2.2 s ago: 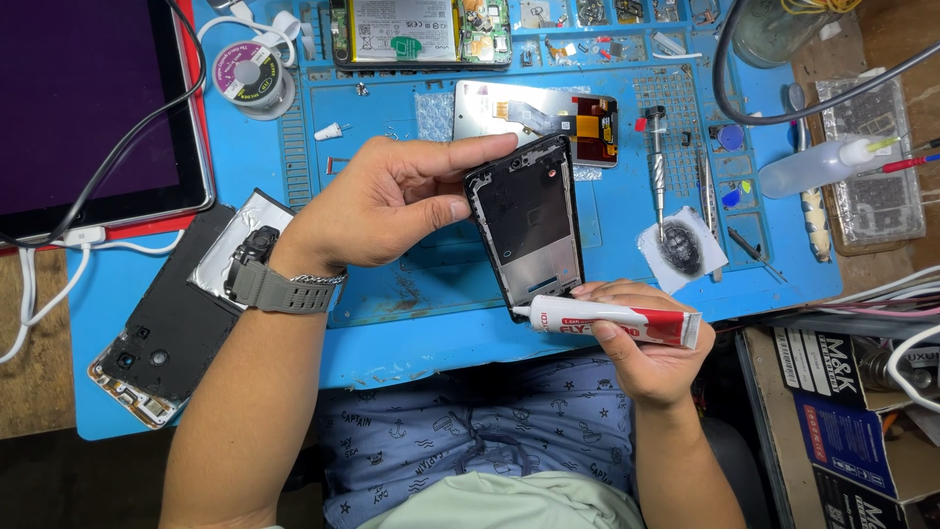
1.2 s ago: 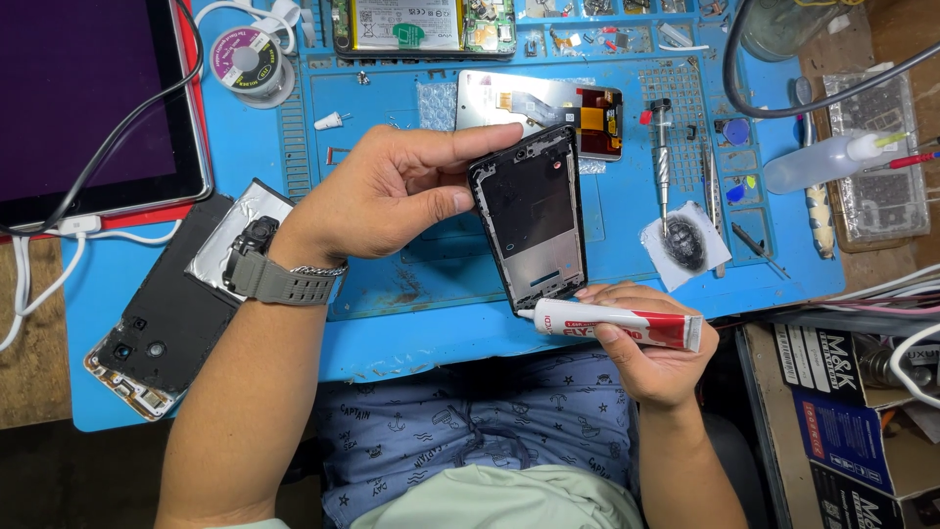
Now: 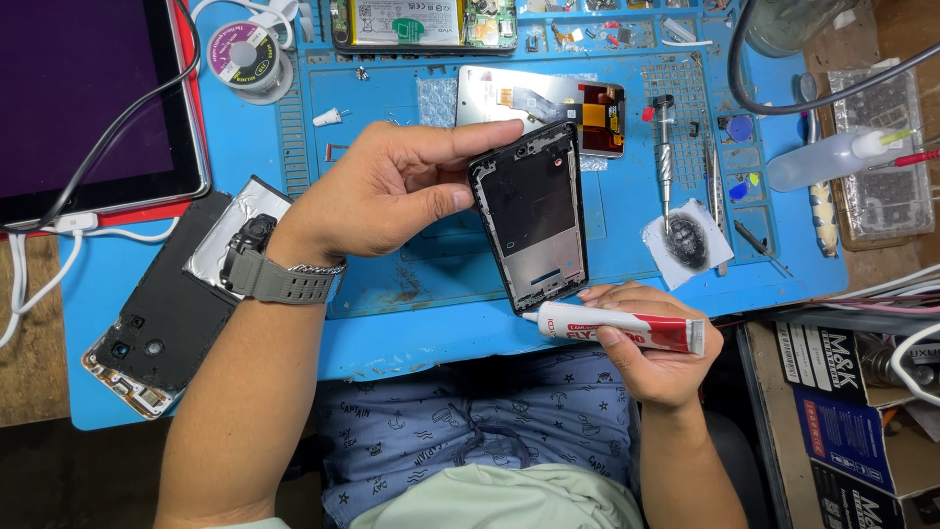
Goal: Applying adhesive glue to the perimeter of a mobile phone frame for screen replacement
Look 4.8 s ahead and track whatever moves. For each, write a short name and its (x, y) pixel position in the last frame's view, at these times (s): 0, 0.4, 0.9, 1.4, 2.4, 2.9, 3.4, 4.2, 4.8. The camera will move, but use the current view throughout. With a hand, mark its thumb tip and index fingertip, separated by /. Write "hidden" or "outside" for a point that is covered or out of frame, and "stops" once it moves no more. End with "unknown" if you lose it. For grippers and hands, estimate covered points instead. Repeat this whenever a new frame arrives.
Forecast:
black and silver phone frame: (533, 216) (533, 223) (524, 272) (581, 212) (618, 194) (558, 248) (556, 244) (558, 251) (559, 253)
red and white glue tube: (617, 326) (694, 298) (631, 248) (699, 205) (687, 278) (723, 326) (623, 242) stops
left hand: (475, 195)/(514, 132) (477, 197)/(516, 135) (500, 177)/(530, 138) (534, 220)/(552, 170) (562, 288)/(547, 131) (509, 306)/(548, 179) (516, 296)/(556, 151) (514, 302)/(559, 171) (514, 304)/(558, 178)
right hand: (600, 329)/(606, 313) (698, 299)/(705, 279) (662, 240)/(653, 220) (722, 216)/(702, 188) (709, 293)/(709, 261) (727, 333)/(736, 307) (625, 242)/(637, 228) (622, 253)/(637, 231) (622, 253)/(645, 223)

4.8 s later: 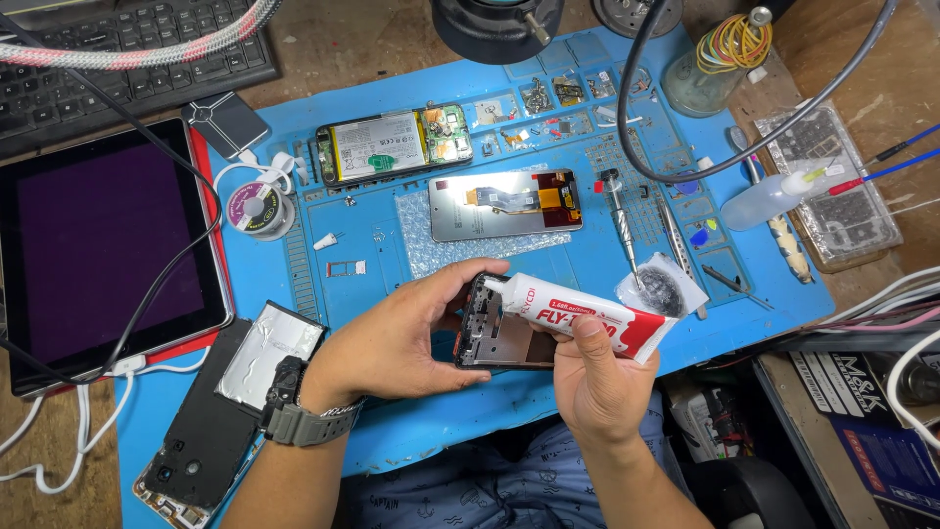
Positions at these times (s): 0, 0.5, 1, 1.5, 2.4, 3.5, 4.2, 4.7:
red and white glue tube: (585, 313) (585, 313) (584, 317) (583, 319) (581, 324) (577, 328) (575, 336) (573, 339)
right hand: (582, 319)/(600, 288) (584, 319)/(599, 292) (581, 320)/(602, 290) (579, 323)/(602, 293) (580, 326)/(608, 292) (578, 331)/(608, 293) (576, 337)/(593, 314) (574, 342)/(588, 321)

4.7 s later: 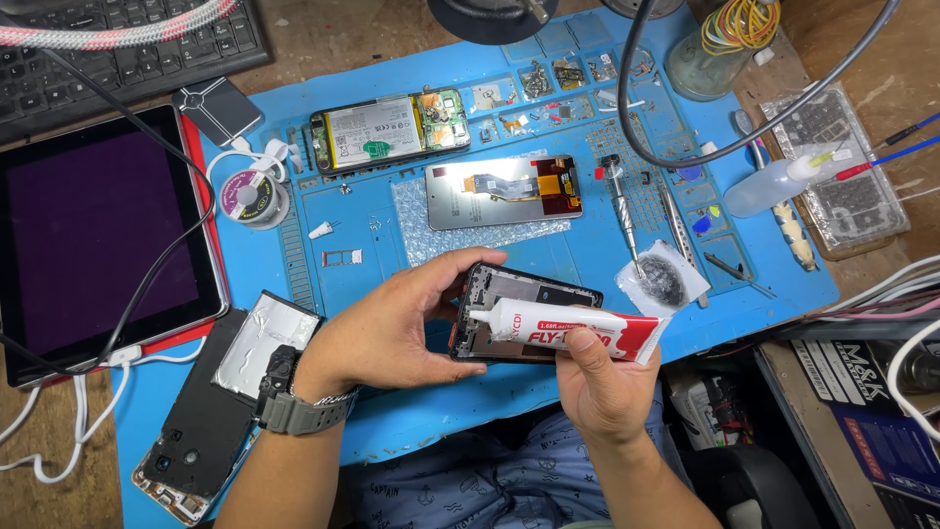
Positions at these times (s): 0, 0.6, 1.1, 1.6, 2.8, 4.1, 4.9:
black and silver phone frame: (524, 314) (523, 313) (523, 313) (523, 314) (523, 316) (485, 271) (475, 279)
red and white glue tube: (573, 328) (569, 333) (568, 335) (566, 342) (565, 352) (593, 320) (540, 290)
left hand: (485, 372)/(506, 257) (485, 372)/(508, 258) (483, 375)/(507, 257) (484, 372)/(507, 259) (482, 374)/(508, 259) (450, 286)/(471, 222) (446, 321)/(465, 220)
right hand: (574, 331)/(588, 310) (575, 340)/(577, 314) (573, 340)/(576, 319) (569, 347)/(565, 325) (563, 357)/(554, 335) (595, 328)/(655, 269) (530, 291)/(551, 268)

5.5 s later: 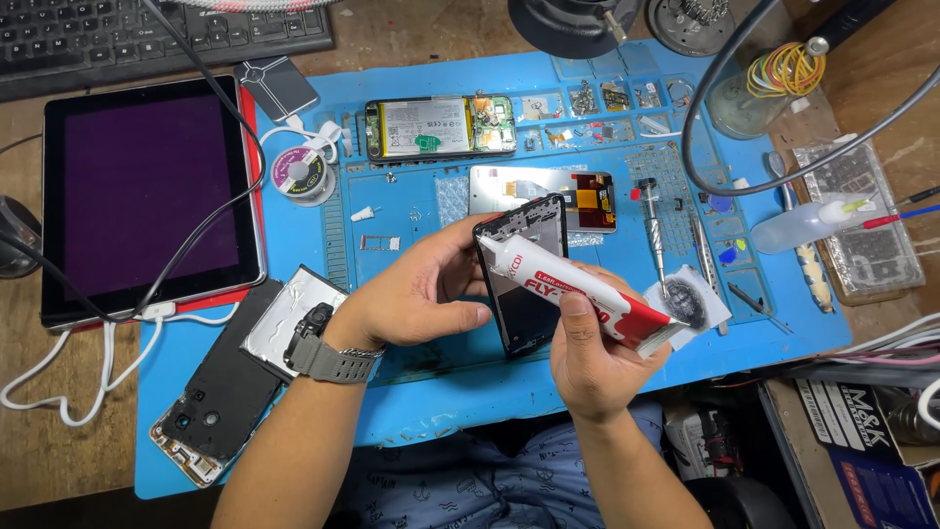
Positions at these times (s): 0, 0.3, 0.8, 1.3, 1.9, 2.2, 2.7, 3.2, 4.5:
right hand: (568, 296)/(595, 274) (567, 297)/(595, 278) (570, 297)/(597, 275) (570, 296)/(597, 275) (572, 296)/(598, 275) (572, 298)/(598, 277) (573, 300)/(596, 282) (572, 299)/(594, 280) (573, 312)/(595, 294)

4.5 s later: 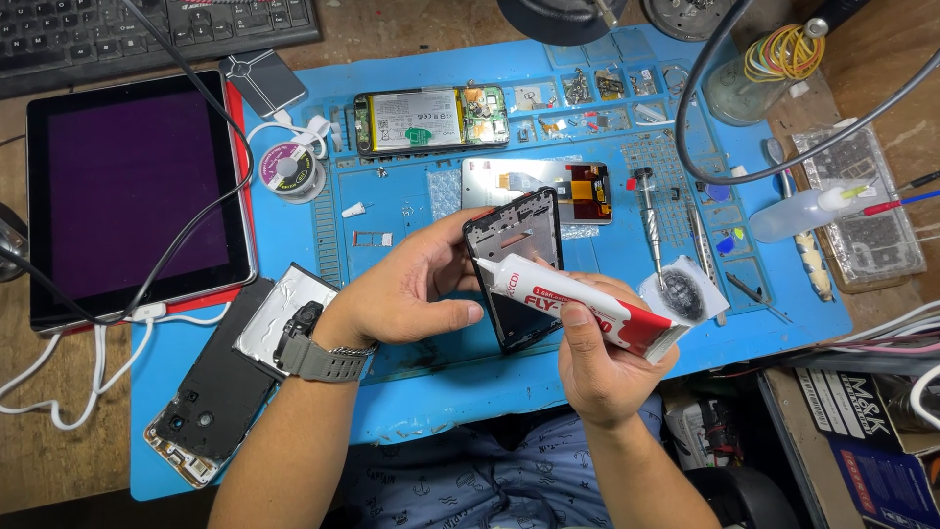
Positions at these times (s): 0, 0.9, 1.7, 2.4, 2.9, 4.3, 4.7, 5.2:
red and white glue tube: (585, 306) (585, 310) (587, 316) (588, 322) (589, 325) (589, 336) stops
right hand: (566, 306)/(588, 287) (570, 312)/(586, 295) (563, 315)/(583, 298) (566, 322)/(582, 305) (566, 325)/(582, 311) (566, 335)/(580, 322) (569, 338)/(580, 325) (571, 344)/(576, 330)

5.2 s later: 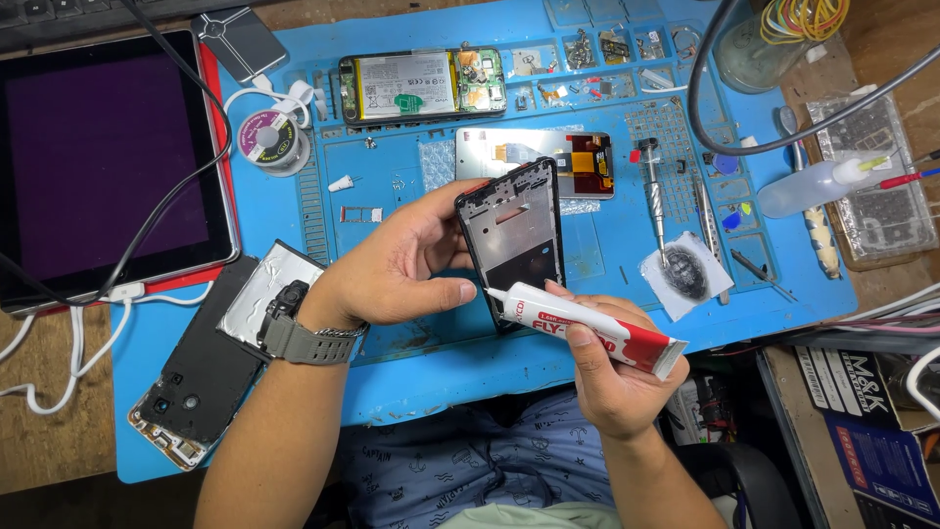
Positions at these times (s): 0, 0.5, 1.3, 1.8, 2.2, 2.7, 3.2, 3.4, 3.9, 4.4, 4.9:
red and white glue tube: (589, 326) (589, 328) (590, 335) (590, 340) (590, 342) (591, 345) (590, 350) (590, 352) (591, 357) stops
right hand: (571, 327)/(576, 312) (573, 327)/(574, 315) (572, 334)/(576, 322) (572, 340)/(576, 326) (571, 343)/(575, 331) (571, 346)/(574, 335) (572, 351)/(581, 336) (572, 353)/(582, 341) (572, 355)/(575, 344) (573, 359)/(575, 348) (571, 362)/(581, 349)

